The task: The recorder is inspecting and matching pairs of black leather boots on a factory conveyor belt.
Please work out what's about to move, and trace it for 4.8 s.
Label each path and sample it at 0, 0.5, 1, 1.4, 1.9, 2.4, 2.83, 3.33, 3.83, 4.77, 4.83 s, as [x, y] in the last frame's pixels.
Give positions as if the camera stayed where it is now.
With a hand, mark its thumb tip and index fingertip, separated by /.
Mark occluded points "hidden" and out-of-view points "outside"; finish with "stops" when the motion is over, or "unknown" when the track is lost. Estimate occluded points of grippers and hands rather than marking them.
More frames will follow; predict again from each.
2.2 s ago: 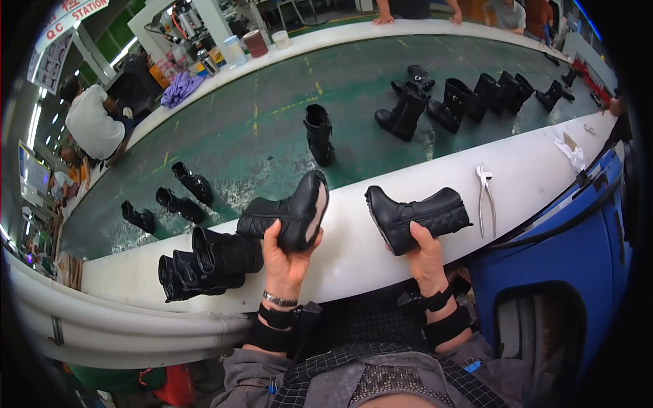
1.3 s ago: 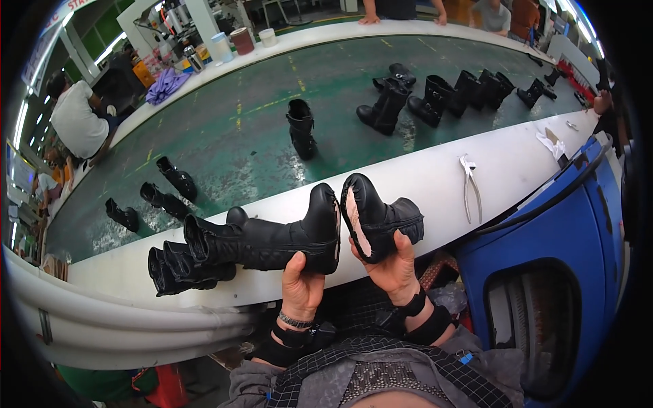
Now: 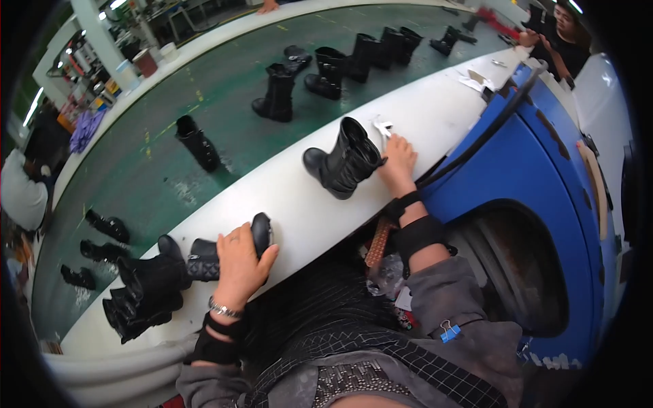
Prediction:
black leather boot: [230, 253] [228, 252] [231, 250] [232, 249] [252, 257] [253, 256] [250, 258] [250, 258] [248, 259] [225, 228] [225, 228]
metal pliers: [386, 135] [375, 187] [390, 149] [376, 243] [330, 251] [323, 248] [314, 252] [315, 249] [313, 255] [367, 181] [367, 181]
left hand: [274, 249]/[251, 225] [270, 260]/[251, 235] [268, 261]/[256, 237] [269, 261]/[257, 233] [290, 277]/[278, 252] [289, 276]/[276, 252] [288, 276]/[274, 255] [287, 277]/[273, 256] [285, 275]/[271, 255] [279, 283]/[265, 271] [260, 279]/[241, 267]
right hand: [378, 153]/[393, 139] [388, 200]/[381, 176] [385, 168]/[384, 154] [376, 265]/[359, 228] [340, 275]/[322, 274] [331, 282]/[317, 279] [326, 286]/[318, 288] [329, 278]/[323, 286] [328, 279]/[324, 293] [362, 199]/[373, 161] [352, 198]/[365, 161]

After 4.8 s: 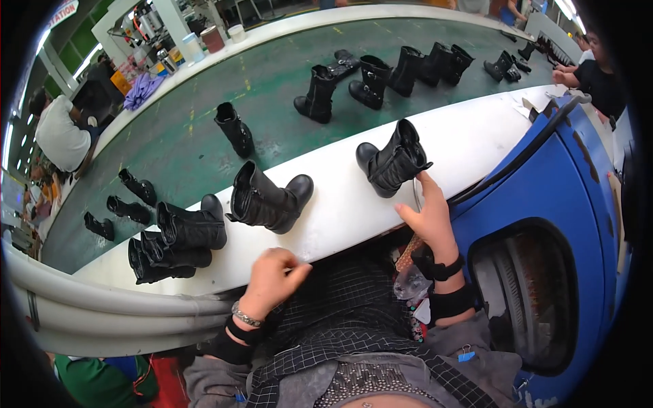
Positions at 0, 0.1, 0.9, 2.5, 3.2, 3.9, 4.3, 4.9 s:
black leather boot: [269, 200] [269, 200] [264, 226] [290, 228] [298, 233] [283, 211] [274, 187] [275, 190]
black leather boot: [393, 159] [393, 159] [348, 199] [325, 223] [330, 221] [345, 177] [338, 166] [333, 174]
left hand: [308, 263]/[298, 249] [291, 256]/[276, 240] [271, 232]/[281, 218] [313, 246]/[283, 227] [292, 236]/[280, 227] [267, 213]/[287, 206] [259, 218]/[271, 211] [260, 222]/[272, 214]
right hand: [404, 201]/[420, 167] [395, 197]/[412, 165] [350, 216]/[338, 202] [336, 240]/[335, 219] [342, 217]/[337, 192] [373, 172]/[351, 170] [370, 193]/[357, 187] [363, 201]/[350, 196]

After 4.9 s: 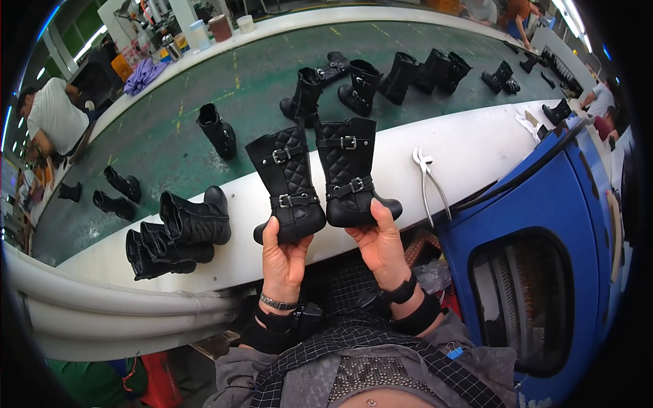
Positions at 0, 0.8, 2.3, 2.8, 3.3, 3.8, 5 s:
black leather boot: [288, 186] [287, 185] [247, 187] [142, 155] [158, 176] stops
black leather boot: [350, 173] [348, 175] [219, 163] [131, 132] [168, 150] stops
black leather boot: [217, 132] [217, 132] [217, 132] [217, 132] [217, 132] [217, 132] [367, 194]
left hand: [270, 218]/[281, 210] [273, 221]/[284, 208] [263, 233]/[273, 206] [276, 243]/[271, 230] [279, 240]/[279, 232] [281, 240]/[282, 234] [241, 236]/[203, 229]
right hand: [377, 202]/[363, 197] [373, 204]/[357, 196] [253, 160]/[256, 131] [134, 140]/[142, 122] [198, 172]/[195, 147] [205, 139]/[230, 115] [380, 194]/[372, 183]

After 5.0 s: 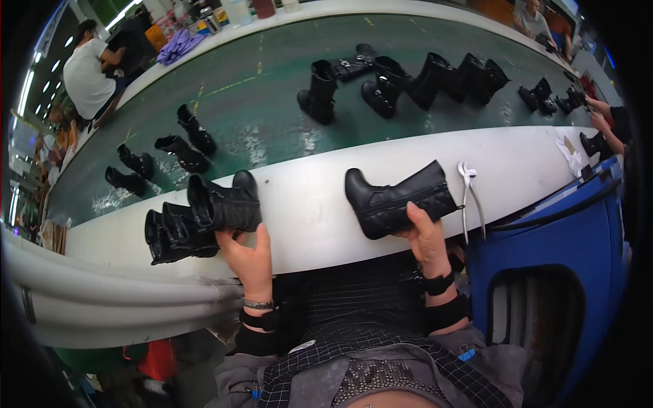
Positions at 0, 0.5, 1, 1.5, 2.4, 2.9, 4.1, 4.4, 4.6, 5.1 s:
black leather boot: [398, 202] [408, 206] [402, 208] [405, 207] [411, 205] [392, 209] [402, 226] [404, 213] [419, 220] [436, 157]
black leather boot: [225, 204] [245, 207] [308, 230] [310, 230] [318, 227] [336, 228] [346, 230] [349, 219] [345, 232] [333, 173]
left hand: [263, 227]/[224, 214] [253, 209]/[247, 198] [300, 243]/[314, 228] [304, 245]/[317, 229] [314, 247]/[324, 230] [352, 250]/[335, 232] [332, 214]/[331, 199] [331, 204]/[334, 195] [331, 219]/[346, 206] [322, 210]/[330, 197]
right hand: [411, 205]/[404, 192] [407, 213]/[395, 202] [411, 225]/[391, 215] [414, 229]/[391, 218] [417, 231]/[399, 218] [369, 252]/[387, 211] [373, 204]/[380, 193] [376, 182]/[377, 187] [389, 182]/[375, 203] [433, 186]/[415, 183]

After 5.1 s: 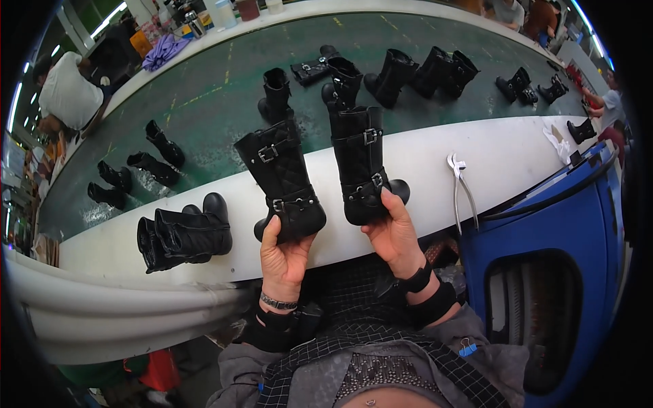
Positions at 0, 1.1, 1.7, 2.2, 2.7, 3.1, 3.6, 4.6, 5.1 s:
black leather boot: [362, 166] [369, 172] [369, 174] [368, 177] [364, 175] [358, 184] [317, 196] [184, 125] [200, 119]
black leather boot: [283, 182] hidden [309, 184] [318, 185] [332, 183] [318, 197] [286, 231] [185, 144] [188, 149]
right hand: [386, 190]/[368, 186] [385, 198]/[369, 196] [383, 202]/[371, 198] [392, 198]/[367, 197] [385, 196]/[361, 203] [382, 195]/[355, 207] [357, 265]/[371, 181] [190, 150]/[193, 130] [293, 105]/[296, 100]

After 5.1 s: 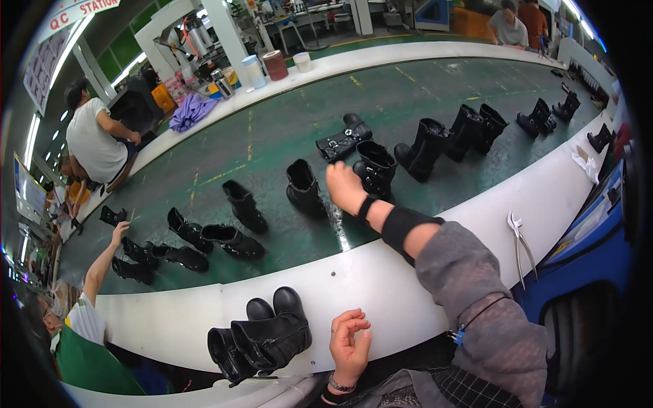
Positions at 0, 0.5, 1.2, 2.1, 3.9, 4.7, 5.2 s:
black leather boot: [344, 138] [340, 128] [283, 241] [279, 223] [436, 284] [450, 276] [452, 274]
black leather boot: [304, 189] [304, 189] [501, 264] [537, 269] stops
black leather boot: [273, 334] [273, 334] [273, 334] [273, 334] [344, 335] [376, 317] [380, 315]
left hand: [368, 331]/[365, 322] [364, 329]/[364, 322] [360, 319]/[360, 313] [269, 233]/[264, 241] [346, 332]/[327, 317] [375, 325]/[362, 305] [380, 324]/[366, 303]
right hand: [333, 184]/[335, 177] [320, 131]/[321, 129] [510, 241]/[514, 232] [483, 302]/[517, 250] [443, 285]/[426, 275] [452, 286]/[432, 274] [455, 286]/[436, 273]

